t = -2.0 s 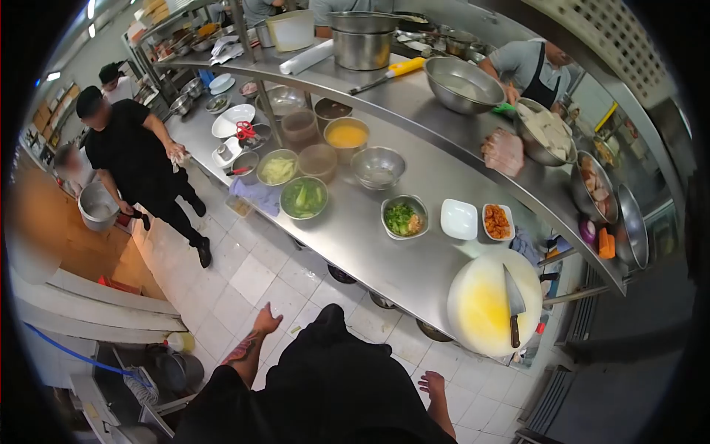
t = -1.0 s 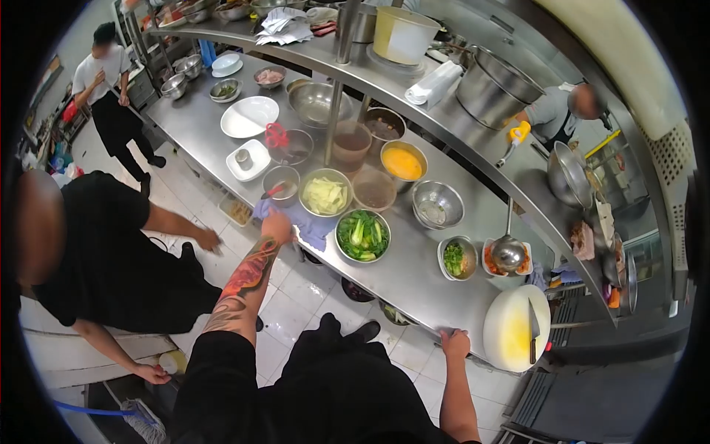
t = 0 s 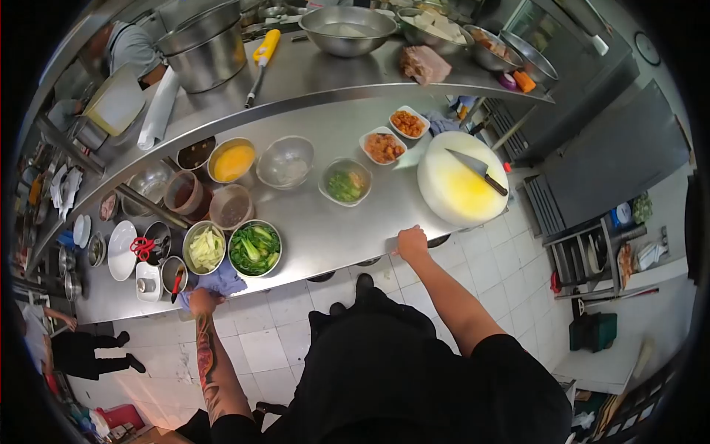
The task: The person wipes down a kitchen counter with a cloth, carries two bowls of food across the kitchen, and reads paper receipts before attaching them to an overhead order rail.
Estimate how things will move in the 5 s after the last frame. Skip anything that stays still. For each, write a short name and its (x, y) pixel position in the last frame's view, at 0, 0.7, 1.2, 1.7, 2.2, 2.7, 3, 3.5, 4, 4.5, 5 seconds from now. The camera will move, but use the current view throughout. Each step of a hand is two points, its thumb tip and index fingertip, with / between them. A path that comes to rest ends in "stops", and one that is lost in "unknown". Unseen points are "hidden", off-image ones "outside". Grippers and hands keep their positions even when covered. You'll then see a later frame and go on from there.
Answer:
white square bowl of glazed food with onion: (383, 147) (383, 147) (383, 147) (383, 147) (383, 147) (382, 148) (379, 149) (373, 156) (373, 156) (383, 136) (381, 208)
left hand: (224, 299)/(209, 296) (223, 299)/(206, 296) (224, 302)/(204, 294) (338, 375)/(319, 372) (310, 348)/(291, 352) (346, 379)/(328, 376) (326, 371)/(308, 371) (342, 374)/(326, 372) (324, 355)/(313, 353) (341, 272)/(334, 262) (353, 208)/(369, 196)
right hand: (395, 252)/(407, 239) (394, 252)/(407, 238) (394, 252)/(411, 232) (408, 214)/(410, 208) (408, 192)/(403, 179) (405, 147)/(408, 144) (400, 135)/(398, 141) (398, 153)/(394, 157) (396, 151)/(393, 154) (404, 140)/(401, 142) (414, 194)/(406, 198)

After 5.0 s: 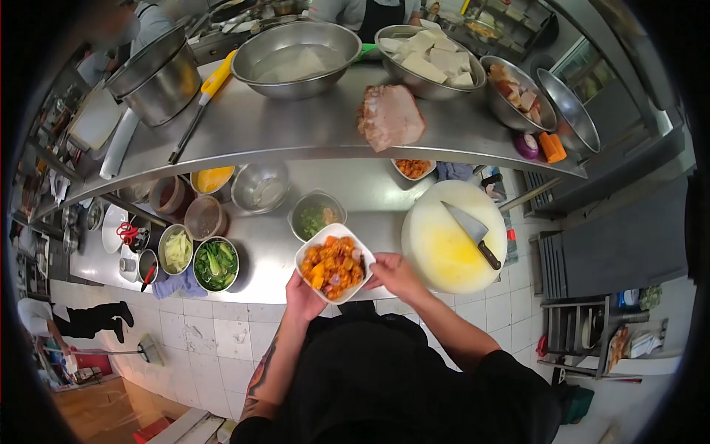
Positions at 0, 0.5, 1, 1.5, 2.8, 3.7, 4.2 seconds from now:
white square bowl of glazed food with onion: (334, 264) (274, 303) (247, 351) (249, 352) (220, 382) (114, 400) (95, 373)
white square bowl of glazed food with green pepper: (413, 168) (413, 168) (413, 168) (413, 168) (373, 175) (104, 313) (66, 298)
left hand: (300, 260)/(324, 249) (247, 309)/(264, 282) (234, 363)/(242, 340) (234, 363)/(241, 338) (201, 400)/(200, 378) (110, 410)/(105, 395) (93, 383)/(92, 372)
right hand: (372, 260)/(363, 260) (387, 190)/(381, 187) (390, 203)/(385, 197) (439, 154)/(439, 149) (391, 181)/(394, 176) (105, 299)/(106, 296) (67, 289)/(68, 289)

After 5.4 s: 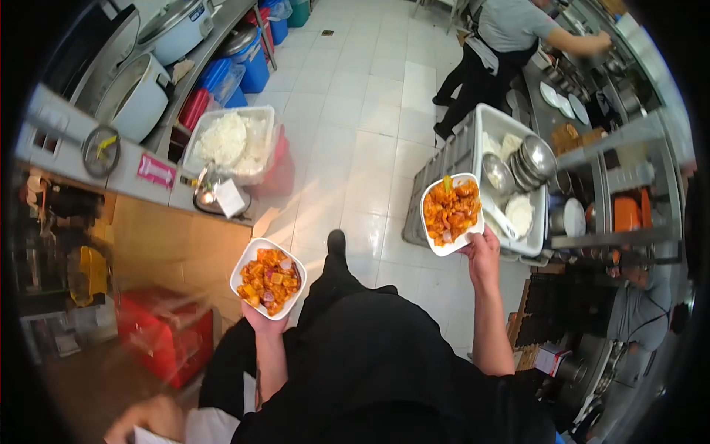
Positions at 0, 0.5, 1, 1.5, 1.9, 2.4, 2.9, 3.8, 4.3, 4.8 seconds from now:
white square bowl of glazed food with onion: (267, 279) (257, 62) (296, 32) outside outside outside outside outside outside outside
white square bowl of glazed food with green pepper: (453, 213) (422, 111) (391, 5) outside outside outside outside outside stops
left hand: (244, 283)/(261, 259) (238, 60)/(259, 50) (278, 34)/(291, 31) outside outside outside outside outside outside outside
right hand: (470, 233)/(466, 219) (443, 123)/(438, 119) (408, 10)/(404, 9) outside outside outside outside outside outside outside

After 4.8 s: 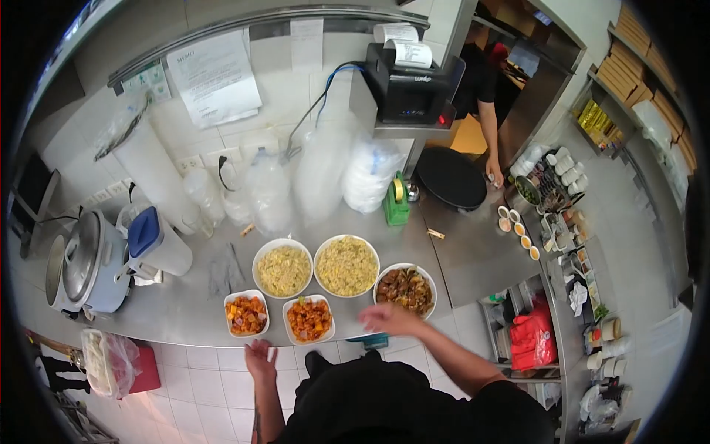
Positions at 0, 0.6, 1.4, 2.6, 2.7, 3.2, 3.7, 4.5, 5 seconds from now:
paper receipt: (413, 53) (416, 46) (499, 279) (565, 344) (576, 340) (647, 290) (666, 270) hidden hidden
paper receipt: hidden hidden (471, 239) (561, 307) (568, 304) (573, 322) (567, 325) (601, 340) (558, 426)
paper receipt: hidden hidden (448, 211) (562, 282) (570, 279) (575, 301) (567, 306) (600, 312) (578, 374)
left hand: (244, 342)/(256, 337) (284, 357)/(294, 350) (400, 278)/(429, 262) (568, 282)/(563, 279) (574, 280)/(570, 277) (578, 308)/(576, 306) (572, 305)/(565, 305) (604, 306)/(601, 306) (583, 369)/(580, 373)
right hand: (366, 315)/(361, 313) (419, 46)/(424, 27) (518, 299)/(513, 260) (572, 347)/(573, 341) (583, 342)/(582, 339) (651, 295)/(651, 293) (667, 272)/(665, 274) (602, 343)/(600, 342) (559, 426)/(560, 425)

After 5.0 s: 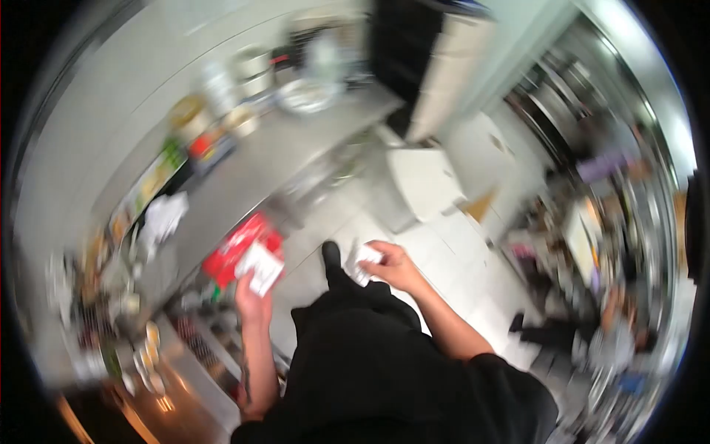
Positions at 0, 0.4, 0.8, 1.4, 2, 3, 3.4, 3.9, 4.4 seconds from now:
paper receipt: (363, 262) (435, 290) (511, 295) (577, 260) (658, 208) hidden hidden hidden hidden
paper receipt: (260, 268) (359, 307) (498, 282) (575, 248) (534, 242) (557, 334) (565, 403) (569, 429) (574, 437)
left hand: (249, 267)/(258, 248) (363, 309)/(367, 297) (499, 290)/(499, 282) (573, 256)/(577, 254) (537, 242)/(533, 236) (560, 330)/(556, 335) (567, 401)/(563, 403) (575, 429)/(570, 432) (575, 439)/(571, 442)
right hand: (363, 260)/(361, 249) (440, 291)/(441, 278) (513, 294)/(513, 287) (580, 261)/(581, 260) (659, 209)/(657, 209) (549, 373)/(543, 370) (563, 410)/(560, 407) (566, 431)/(565, 429) outside

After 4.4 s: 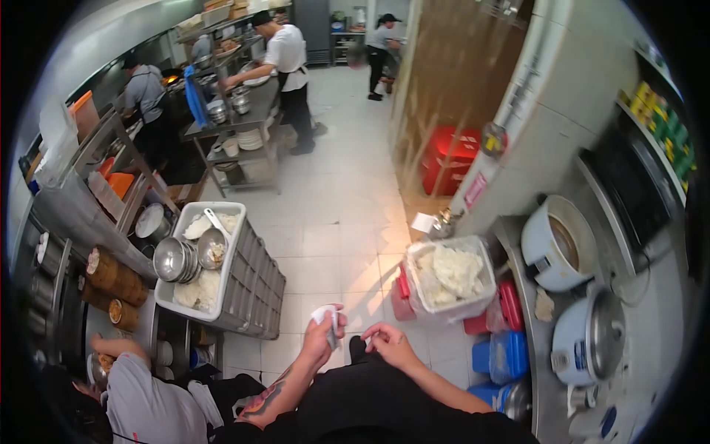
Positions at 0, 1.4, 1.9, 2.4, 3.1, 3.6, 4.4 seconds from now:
paper receipt: (325, 323) (281, 166) (248, 128) (244, 98) (229, 127) (203, 105) (183, 69)
left hand: (329, 309)/(342, 306) (277, 125)/(280, 127) (243, 91)/(244, 94) (238, 64)/(235, 65) (238, 81)/(235, 83) (230, 53)/(228, 55) (222, 37)/(222, 39)
right hand: (371, 334)/(367, 334) (293, 118)/(293, 123) (251, 95)/(250, 94) (240, 67)/(240, 67) (236, 34)/(234, 28) (229, 38)/(226, 31) (230, 40)/(226, 32)

